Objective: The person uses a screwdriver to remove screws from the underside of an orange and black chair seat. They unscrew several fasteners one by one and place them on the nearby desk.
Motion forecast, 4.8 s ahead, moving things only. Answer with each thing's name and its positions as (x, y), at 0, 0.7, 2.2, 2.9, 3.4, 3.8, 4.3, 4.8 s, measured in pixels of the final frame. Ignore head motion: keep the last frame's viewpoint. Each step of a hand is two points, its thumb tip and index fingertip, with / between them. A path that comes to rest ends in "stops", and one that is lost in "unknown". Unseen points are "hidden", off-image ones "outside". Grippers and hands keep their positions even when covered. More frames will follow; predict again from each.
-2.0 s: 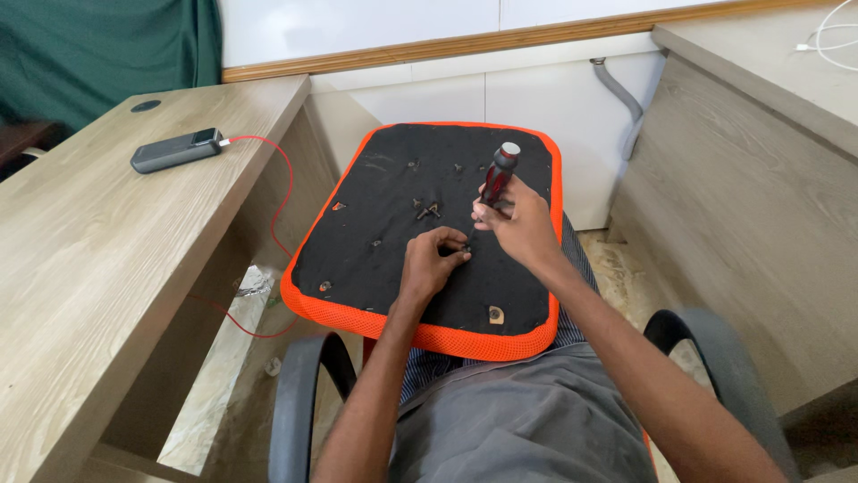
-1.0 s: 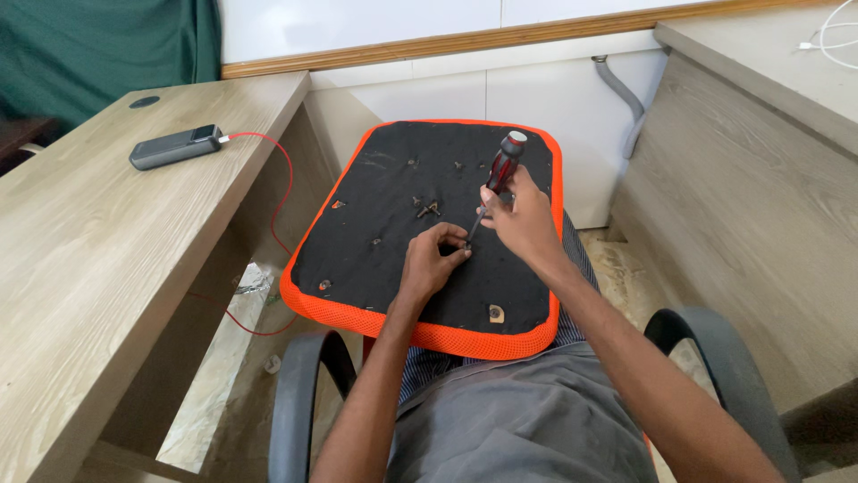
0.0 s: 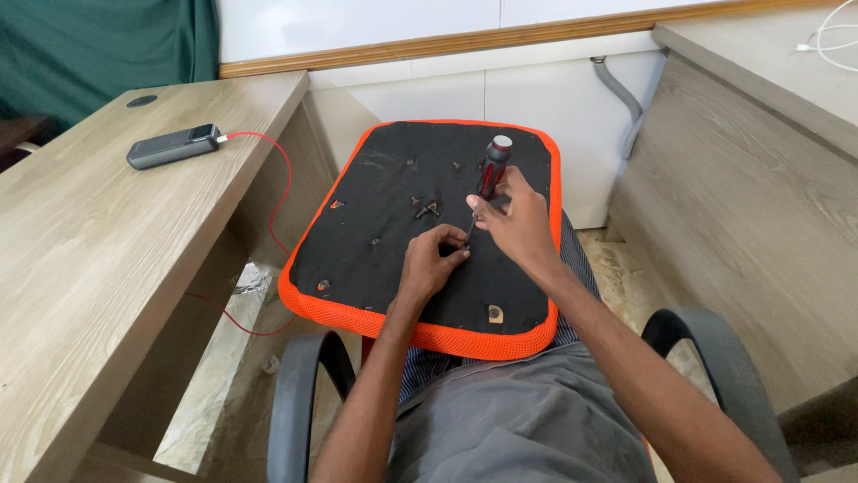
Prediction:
red and black screwdriver: (489, 178) (490, 178) (487, 176) (485, 177) (486, 174) (485, 175) (479, 179) (470, 182)
right hand: (471, 197)/(486, 181) (472, 199)/(492, 188) (470, 197)/(486, 183) (471, 196)/(477, 178) (471, 196)/(480, 179) (468, 197)/(483, 186) (468, 204)/(473, 178) (453, 206)/(471, 191)

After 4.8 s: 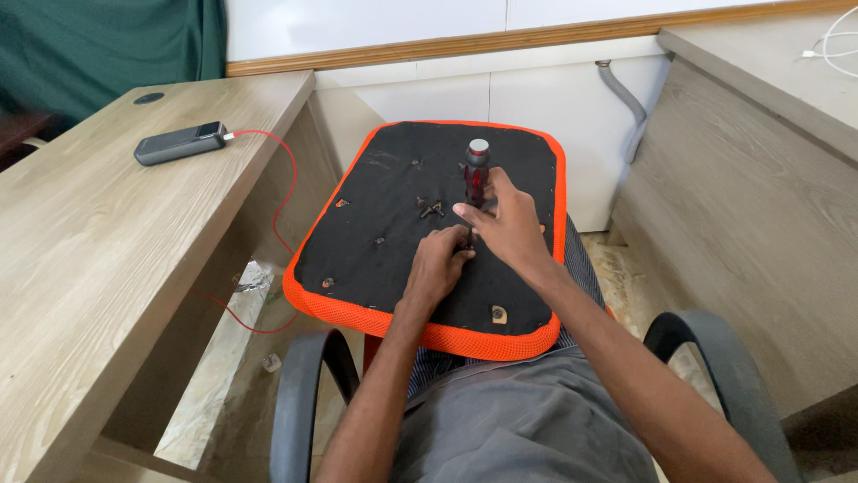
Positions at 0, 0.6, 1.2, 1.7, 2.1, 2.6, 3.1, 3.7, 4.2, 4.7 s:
red and black screwdriver: (476, 182) (485, 181) (484, 176) (480, 185) (483, 185) (486, 183) (483, 181) (542, 190) (559, 222) (542, 230)
small dark screw: (471, 246) (470, 246) (470, 246) (469, 247) (469, 247) (470, 248) (469, 247) (457, 235) (460, 236) (459, 212)
left hand: (472, 254)/(469, 242) (474, 254)/(465, 236) (474, 255)/(465, 235) (473, 255)/(465, 233) (474, 256)/(466, 234) (473, 256)/(465, 236) (474, 256)/(465, 236) (461, 240)/(453, 220) (465, 242)/(452, 221) (459, 212)/(450, 190)
right hand: (459, 206)/(476, 192) (465, 202)/(473, 182) (473, 199)/(474, 179) (462, 203)/(468, 178) (462, 199)/(474, 185) (459, 206)/(483, 197) (451, 204)/(481, 198) (504, 189)/(514, 190) (545, 211)/(542, 222) (520, 224)/(527, 215)

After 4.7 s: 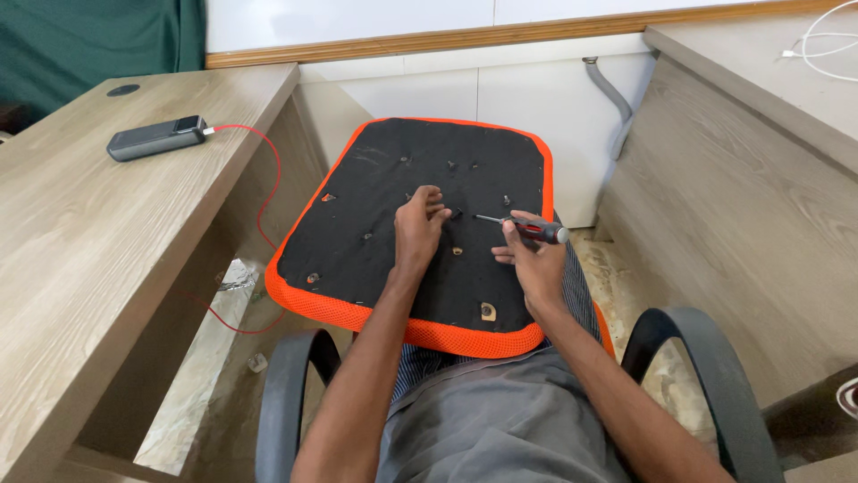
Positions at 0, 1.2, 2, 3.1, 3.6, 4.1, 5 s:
red and black screwdriver: (528, 228) (523, 231) (525, 230) (598, 277) (544, 241) stops
small dark screw: (446, 211) (445, 211) (443, 209) (61, 227) stops
left hand: (447, 210)/(437, 189) (447, 204)/(444, 208) (444, 204)/(438, 207) (334, 199)/(323, 205) (463, 232)/(456, 224) (463, 250)/(465, 239) (443, 238)/(445, 221)
right hand: (506, 223)/(513, 213) (501, 227)/(507, 216) (502, 229)/(507, 216) (576, 270)/(581, 261) (524, 233)/(523, 228) (528, 230)/(524, 224) (535, 229)/(524, 225)

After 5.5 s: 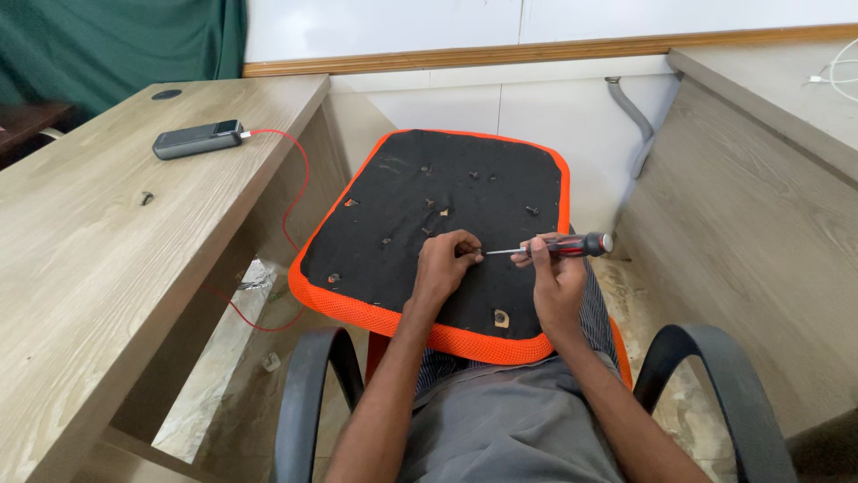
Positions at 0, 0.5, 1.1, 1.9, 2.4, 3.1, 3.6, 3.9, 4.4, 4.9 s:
red and black screwdriver: (559, 247) (553, 247) (525, 213) (495, 190) (510, 187) (499, 184) stops
right hand: (537, 241)/(532, 242) (529, 243)/(530, 238) (501, 215)/(508, 218) (473, 210)/(489, 201) (487, 203)/(500, 195) (486, 206)/(496, 198) (490, 205)/(497, 190) (486, 210)/(495, 194) (483, 208)/(493, 192) (491, 205)/(496, 190)

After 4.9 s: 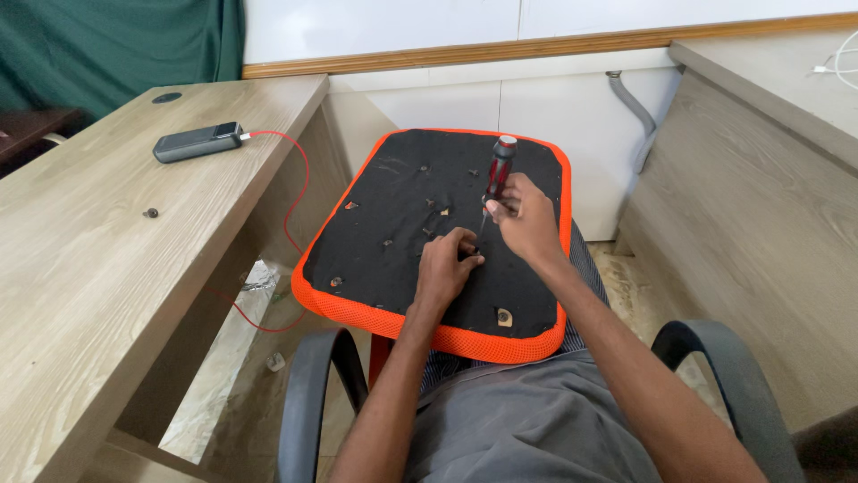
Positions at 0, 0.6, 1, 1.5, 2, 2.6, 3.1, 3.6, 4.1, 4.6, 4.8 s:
right hand: (490, 203)/(495, 188) (482, 205)/(496, 190) (474, 210)/(487, 192) (477, 210)/(489, 195) (472, 213)/(490, 197) (473, 207)/(494, 194) (483, 203)/(505, 196) (481, 208)/(503, 192) (484, 209)/(504, 194) (477, 207)/(490, 196) (487, 213)/(494, 199)

